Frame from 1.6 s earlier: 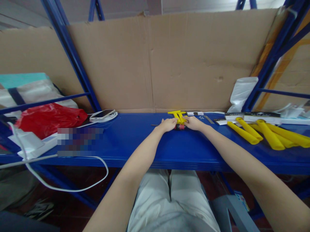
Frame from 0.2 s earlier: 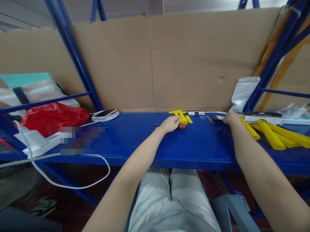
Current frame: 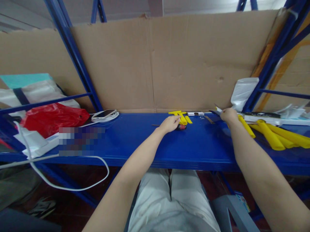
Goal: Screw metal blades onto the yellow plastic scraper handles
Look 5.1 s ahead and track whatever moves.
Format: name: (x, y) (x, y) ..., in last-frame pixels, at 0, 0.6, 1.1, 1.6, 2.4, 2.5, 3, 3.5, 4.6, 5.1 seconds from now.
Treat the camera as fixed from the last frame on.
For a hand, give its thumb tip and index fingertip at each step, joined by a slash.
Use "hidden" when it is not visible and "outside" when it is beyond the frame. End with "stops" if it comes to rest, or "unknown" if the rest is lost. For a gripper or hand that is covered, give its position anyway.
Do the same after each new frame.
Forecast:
yellow plastic scraper handle: (245, 125) (199, 125) (195, 127) (191, 129) (188, 117) (188, 117) (182, 113) hidden (166, 121) (167, 123)
black and white cardboard sleeve: (220, 111) (185, 105) (181, 106) (178, 107) (177, 108) (177, 108) (177, 108) (175, 110) (196, 112) (199, 111)
left hand: (180, 119)/(182, 117) (178, 112)/(177, 105) (179, 113)/(182, 112) (177, 113)/(180, 108) (174, 109)/(175, 103) (174, 109)/(175, 103) (159, 105)/(160, 103) unknown
right hand: (220, 113)/(217, 113) (190, 109)/(186, 109) (185, 112)/(180, 110) (181, 114)/(177, 109) (185, 107)/(188, 110) (185, 107)/(188, 110) (185, 106)/(190, 110) (183, 107)/(189, 111) (202, 113)/(202, 112) (207, 112)/(205, 109)

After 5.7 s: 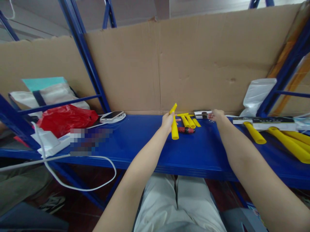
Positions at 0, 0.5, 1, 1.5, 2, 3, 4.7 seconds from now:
red and black screwdriver: (184, 130) (184, 130) (184, 130) (184, 130) (184, 130) (200, 109) (200, 108)
left hand: (174, 112)/(175, 110) (174, 113)/(175, 111) (174, 112)/(175, 111) (174, 111)/(176, 112) (175, 112)/(178, 115) (170, 113)/(174, 115) unknown

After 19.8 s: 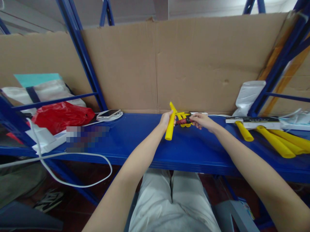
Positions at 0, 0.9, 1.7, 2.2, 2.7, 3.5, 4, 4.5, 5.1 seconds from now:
yellow plastic scraper handle: (171, 125) (177, 128) (175, 128) (176, 128) (176, 127) (174, 127) stops
red and black screwdriver: (183, 121) (184, 128) (184, 128) (184, 128) (184, 128) (184, 128) (184, 128) (184, 128) (180, 127)
thin metal blade: hidden hidden hidden hidden (185, 108) (207, 118) (211, 116) (212, 120) (214, 122)
left hand: (172, 110)/(176, 113) (183, 115)/(186, 119) (180, 114)/(184, 117) (182, 115)/(186, 118) (182, 114)/(186, 117) (178, 113)/(184, 115) (178, 113)/(182, 116) (173, 116)/(175, 114) (175, 118)/(172, 114)
right hand: (187, 118)/(190, 120) (188, 118)/(189, 118) (209, 117)/(206, 118) (209, 117)/(207, 117) (196, 112)/(189, 113) (208, 112)/(198, 114) (217, 111)/(206, 111) (209, 112)/(207, 112) (182, 129)/(185, 130)

